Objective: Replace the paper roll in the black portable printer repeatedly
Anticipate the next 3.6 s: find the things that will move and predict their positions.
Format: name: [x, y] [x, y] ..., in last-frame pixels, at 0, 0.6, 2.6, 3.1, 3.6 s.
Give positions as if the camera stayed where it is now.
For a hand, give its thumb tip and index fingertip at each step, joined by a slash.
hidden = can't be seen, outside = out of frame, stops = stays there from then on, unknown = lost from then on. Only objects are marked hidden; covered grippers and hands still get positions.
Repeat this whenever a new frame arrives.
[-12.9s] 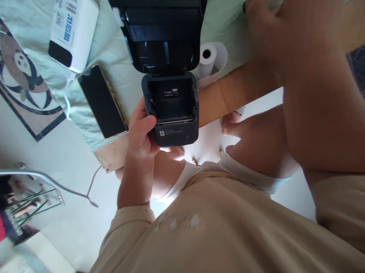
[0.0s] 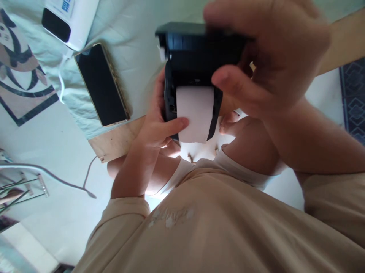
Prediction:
black portable printer: [193, 80] [189, 88] [178, 88] [188, 80] [188, 84]
thin paper roll with wide black core: [195, 105] [192, 121] [179, 121] [191, 97] [195, 101]
left hand: [191, 116]/[174, 72] [189, 112]/[170, 75] [155, 98]/[152, 106] [162, 91]/[175, 86] [178, 95]/[183, 83]
right hand: [210, 73]/[192, 18] [206, 108]/[181, 84] [194, 104]/[177, 64] unknown

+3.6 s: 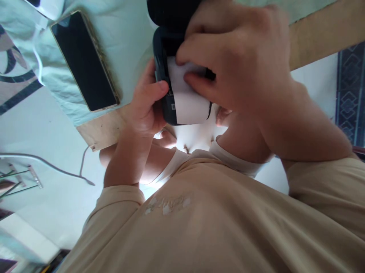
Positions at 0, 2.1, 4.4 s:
black portable printer: [180, 61] [174, 55] [177, 57]
thin paper roll with wide black core: [187, 82] outside outside
white paper roll with narrow core: hidden [215, 19] [234, 21]
left hand: [168, 74]/[174, 61] [150, 72]/[162, 63] [164, 69]/[171, 53]
right hand: [189, 69]/[184, 64] [206, 47]/outside [226, 17]/outside

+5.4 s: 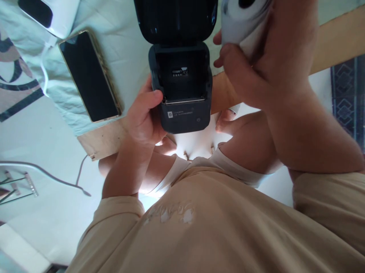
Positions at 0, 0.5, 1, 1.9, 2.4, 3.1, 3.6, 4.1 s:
black portable printer: [180, 74] [181, 90] [183, 88] [181, 79] [179, 72] [177, 68] [180, 70] [178, 75]
white paper roll with narrow core: hidden hidden [190, 69] [188, 76] [179, 82] [182, 88] [184, 93] [184, 102]
left hand: [168, 85]/[171, 74] [169, 85]/[172, 81] [173, 89]/[175, 80] [173, 87]/[177, 77] [173, 87]/[173, 81] [182, 106]/[159, 63] [184, 106]/[159, 59] [179, 106]/[157, 64]

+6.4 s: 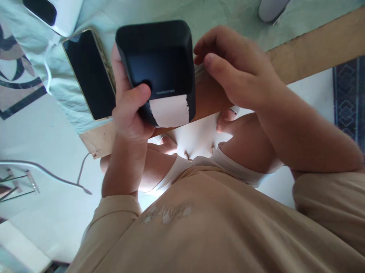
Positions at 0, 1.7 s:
black portable printer: [158, 72] [167, 67]
white paper roll with narrow core: [170, 111] [169, 84]
left hand: [138, 72]/[127, 31] [137, 70]/[151, 48]
right hand: [205, 60]/[191, 59] [215, 3]/[177, 15]

